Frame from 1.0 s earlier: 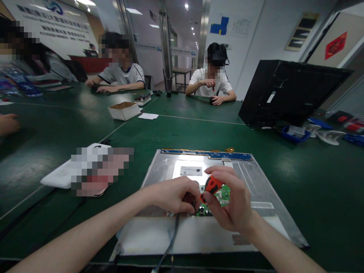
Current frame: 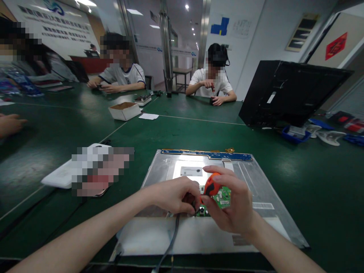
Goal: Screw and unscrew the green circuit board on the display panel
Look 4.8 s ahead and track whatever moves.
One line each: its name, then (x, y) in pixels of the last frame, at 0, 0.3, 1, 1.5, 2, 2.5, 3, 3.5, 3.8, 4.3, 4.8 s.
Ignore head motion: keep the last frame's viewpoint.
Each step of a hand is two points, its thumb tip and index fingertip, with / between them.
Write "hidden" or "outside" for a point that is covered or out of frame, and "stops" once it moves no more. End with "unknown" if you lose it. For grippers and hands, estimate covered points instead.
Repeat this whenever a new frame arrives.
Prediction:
right hand: (207, 199)/(214, 180) (208, 200)/(219, 179) (207, 199)/(220, 179) (210, 200)/(216, 180) (211, 196)/(208, 177) (208, 195)/(216, 169) (212, 198)/(209, 174) (209, 199)/(211, 179) (207, 199)/(216, 177) (206, 202)/(211, 180) (209, 197)/(207, 176)

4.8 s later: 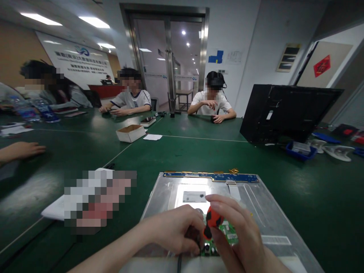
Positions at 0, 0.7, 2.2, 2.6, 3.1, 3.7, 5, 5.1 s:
orange and black screwdriver: (213, 218) (216, 215) (220, 222) (215, 216) (212, 218) (215, 224) (222, 226) (224, 226)
right hand: (216, 233)/(212, 209) (219, 232)/(215, 202) (212, 233)/(218, 209) (215, 231)/(215, 201) (213, 230)/(210, 203) (214, 232)/(210, 213) (215, 240)/(227, 219) (212, 239)/(228, 215)

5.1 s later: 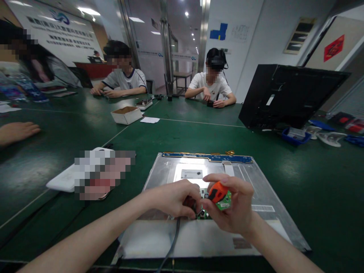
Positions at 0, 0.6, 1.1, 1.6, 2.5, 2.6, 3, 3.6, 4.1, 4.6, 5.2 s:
orange and black screwdriver: (217, 193) (211, 190) (208, 189) (209, 193) (208, 193) (208, 194) (220, 187) (211, 192) stops
right hand: (205, 204)/(221, 182) (208, 202)/(210, 178) (209, 201)/(208, 175) (209, 204)/(210, 182) (206, 204)/(208, 179) (206, 203)/(207, 180) (214, 197)/(227, 175) (208, 202)/(211, 177) (208, 202)/(209, 178) (208, 201)/(208, 180) (210, 202)/(212, 180)

